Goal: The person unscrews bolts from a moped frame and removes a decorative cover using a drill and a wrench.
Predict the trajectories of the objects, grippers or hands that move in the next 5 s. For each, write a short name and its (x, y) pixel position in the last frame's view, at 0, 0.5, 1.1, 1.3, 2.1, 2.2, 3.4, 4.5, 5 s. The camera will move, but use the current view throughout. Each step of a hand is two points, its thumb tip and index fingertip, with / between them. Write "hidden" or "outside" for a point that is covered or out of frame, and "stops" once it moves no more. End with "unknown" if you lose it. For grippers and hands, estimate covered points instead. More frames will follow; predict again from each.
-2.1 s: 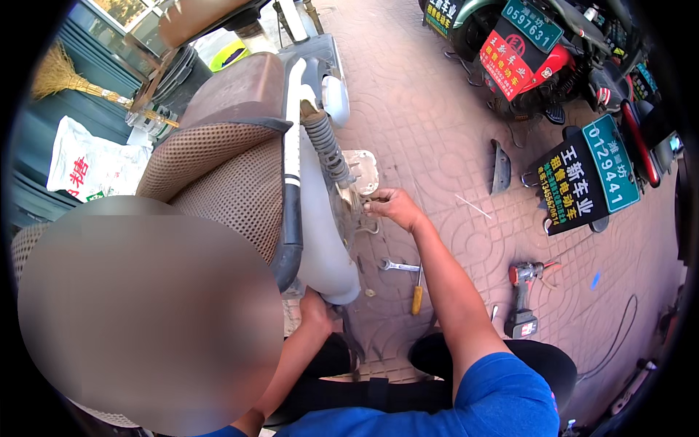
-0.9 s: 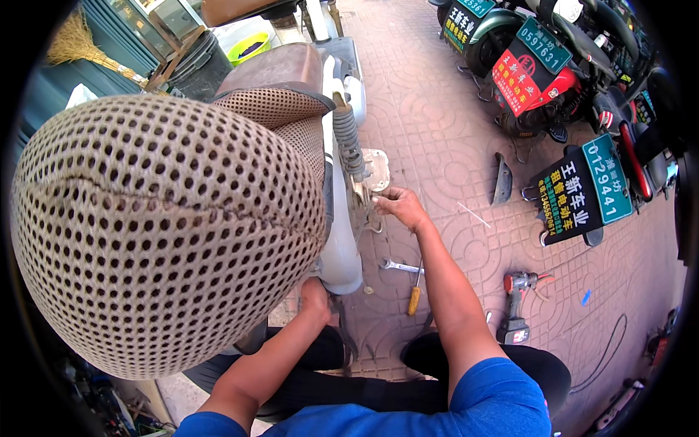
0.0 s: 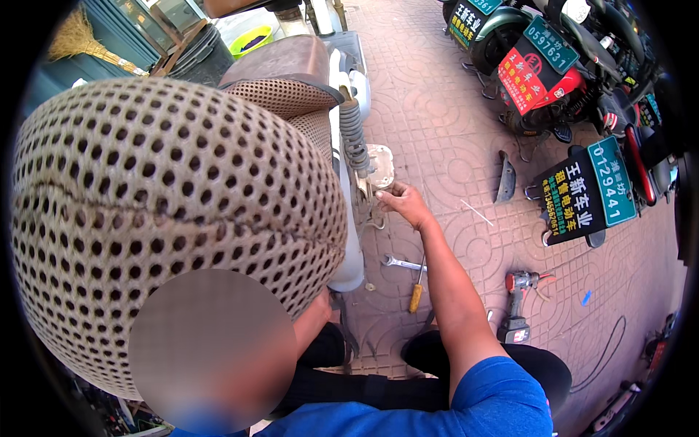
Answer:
right hand: (379, 192)/(379, 197) (381, 193)/(387, 204) (382, 194)/(390, 206) (376, 192)/(385, 204) (377, 192)/(383, 203) (377, 195)/(383, 203) (377, 195)/(382, 199) (376, 196)/(377, 193) (372, 196)/(373, 194)

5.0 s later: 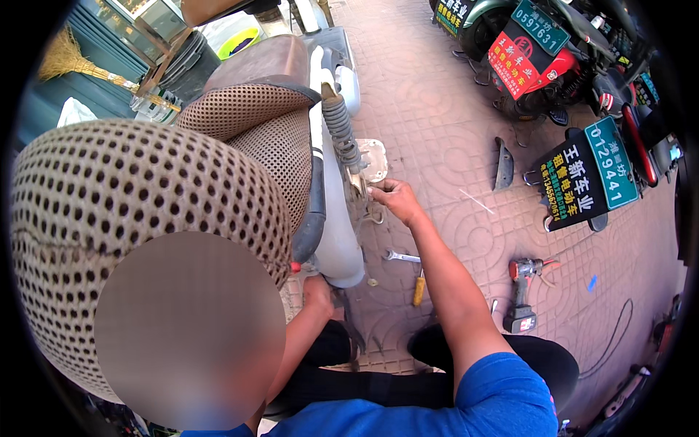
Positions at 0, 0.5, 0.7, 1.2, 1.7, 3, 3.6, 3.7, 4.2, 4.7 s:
red and black cordless drill: (520, 293) (520, 293) (520, 293) (521, 289) (521, 289) (484, 253) (466, 271) (465, 272) (471, 273) (464, 263)
left hand: (314, 263)/(327, 265) (320, 261)/(334, 266) (355, 289)/(357, 294) (394, 254)/(387, 252) (407, 258)/(404, 254) (420, 250)/(418, 254) (412, 212)/(416, 216) (412, 212)/(416, 215) (414, 214)/(415, 215) (414, 203)/(417, 204)
right hand: (369, 192)/(370, 189) (487, 229)/(498, 223) (518, 289)/(529, 284) (513, 286)/(535, 276) (514, 290)/(529, 280) (477, 259)/(483, 257) (456, 280)/(462, 271) (455, 280)/(462, 269) (459, 278)/(465, 265) (458, 264)/(457, 259)

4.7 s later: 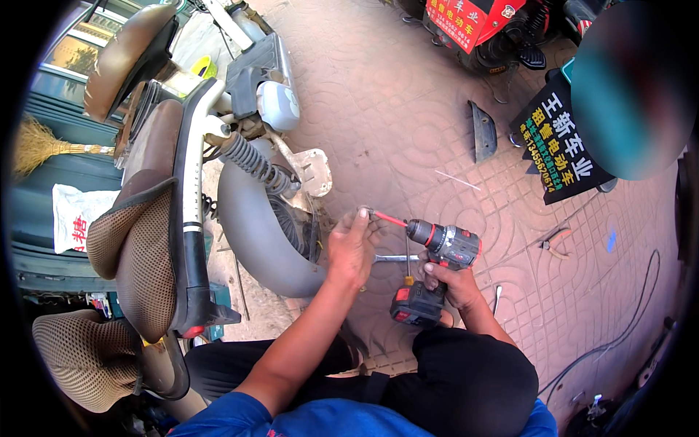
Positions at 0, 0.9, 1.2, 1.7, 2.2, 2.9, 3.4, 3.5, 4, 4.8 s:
red and black cordless drill: (437, 265) (407, 247) (397, 241) (389, 234) (390, 206) (387, 208) (388, 205) (389, 201) (466, 178) (500, 253)
silver combination wrench: (393, 258) (393, 258) (393, 258) (393, 258) (393, 258) (393, 258) (393, 258) (393, 258) (393, 258) (392, 278)
left hand: (362, 212)/(368, 210) (307, 309)/(312, 296) (309, 308)/(311, 294) (312, 310)/(311, 296) (313, 309)/(310, 298) (312, 309)/(311, 297) (312, 308)/(310, 298) (312, 308)/(310, 297) (282, 314)/(279, 301) (190, 362)/(153, 334)
right hand: (428, 268)/(428, 261) (393, 247)/(392, 238) (385, 242)/(384, 232) (379, 238)/(381, 231) (383, 213)/(388, 208) (383, 215)/(387, 213) (382, 214)/(385, 210) (381, 211)/(385, 206) (470, 186)/(472, 173) (411, 267)/(421, 256)

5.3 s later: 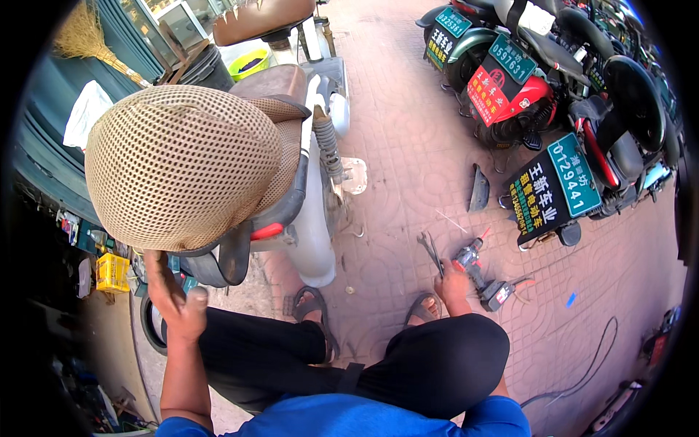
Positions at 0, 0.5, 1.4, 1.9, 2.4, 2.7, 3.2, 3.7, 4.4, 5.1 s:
silver combination wrench: (435, 257) (463, 272) (367, 233) (359, 205) (363, 231) (357, 231) (370, 233) (364, 246) (369, 240) (387, 233)
yellow-handled screwdriver: (431, 249) (404, 308) stops
brown mesh backrest cover: (183, 169) (166, 166) (194, 165) (194, 165) (194, 165) (194, 159) (165, 160) (208, 108) (240, 124) (256, 120)
left hand: (199, 293)/(153, 236) (69, 148)/(118, 85) (183, 89)/(219, 83) (172, 111)/(203, 98) (180, 87)/(212, 82) (111, 147)/(164, 103) (135, 207)/(118, 187) (157, 71)/(171, 56) (150, 112)/(166, 104) (183, 153)/(192, 132)
right hand: (440, 275)/(444, 264) (479, 280)/(486, 280) (382, 240)/(388, 240) (370, 218)/(371, 215) (365, 223)/(368, 228) (365, 220)/(363, 227) (374, 220)/(373, 226) (374, 230)/(374, 235) (377, 228)/(373, 230) (388, 219)/(385, 219)

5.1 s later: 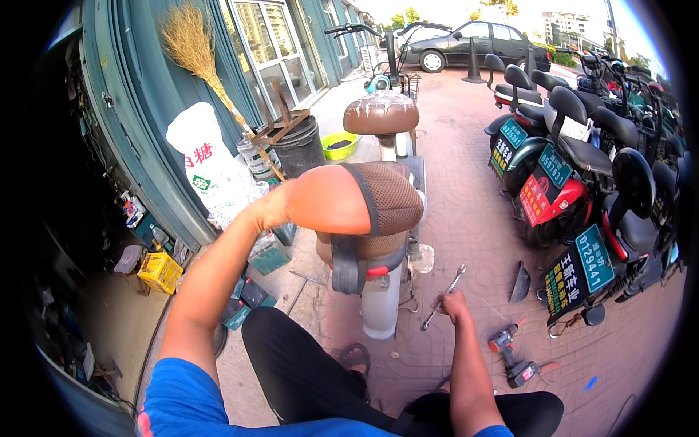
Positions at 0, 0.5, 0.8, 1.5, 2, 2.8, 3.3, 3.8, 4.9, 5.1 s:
silver combination wrench: (443, 297) (439, 295) (438, 300) (429, 303) (418, 301) (420, 304) (419, 306) (423, 312) (417, 300) (426, 306)
brown mesh backrest cover: (388, 198) (400, 181) (355, 189) (337, 213) (403, 213) (391, 209) (380, 211) (387, 210) (382, 210) (375, 209)
left hand: (325, 202)/(331, 191) (347, 129)/(346, 123) (273, 178)/(274, 166) (273, 271)/(273, 262) (325, 145)/(333, 144) (309, 145)/(316, 137) (297, 158)/(300, 131) (304, 166)/(306, 135) (306, 167)/(308, 133) (305, 163)/(316, 131)
right hand: (439, 297)/(437, 297) (435, 292)/(434, 292) (436, 298)/(435, 297) (430, 307)/(431, 303) (420, 310)/(420, 306) (418, 311)/(420, 316) (421, 309)/(420, 306) (419, 318)/(422, 315) (419, 310)/(420, 305) (423, 313)/(425, 314)

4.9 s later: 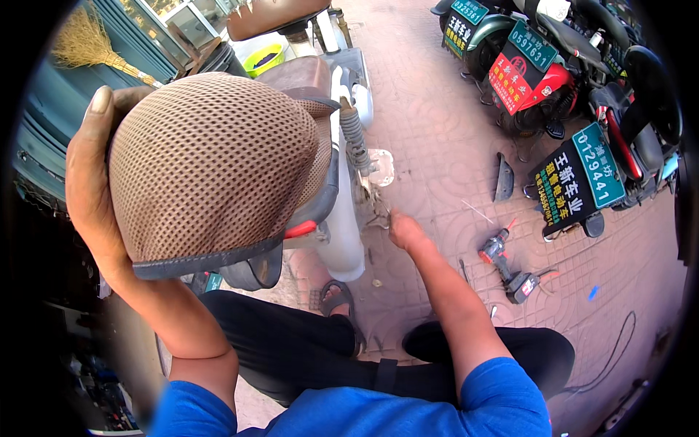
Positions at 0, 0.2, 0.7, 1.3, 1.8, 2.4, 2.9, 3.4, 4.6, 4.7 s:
silver combination wrench: (390, 215) (401, 222) (395, 213) (405, 230) (395, 210) (398, 216) (409, 223) (406, 236) (403, 214) (400, 215)
brown mesh backrest cover: (213, 175) (215, 166) (219, 175) (218, 175) (217, 171) (214, 176) (211, 170) (200, 184) (202, 175) (207, 174)
left hand: (126, 135)/(110, 89) (126, 130)/(117, 78) (125, 139)/(103, 88) (125, 138)/(104, 90) (126, 139)/(108, 89) (127, 144)/(105, 94) (102, 91)/(159, 90) (131, 140)/(104, 87) (115, 119)/(139, 71) (129, 132)/(134, 82)
right hand: (395, 227)/(394, 219) (399, 230)/(402, 231) (401, 224)/(402, 219) (404, 238)/(410, 237) (400, 216)/(400, 216) (404, 225)/(407, 224) (407, 238)/(414, 239) (405, 240)/(409, 240) (409, 229)/(413, 229) (407, 230)/(410, 229)

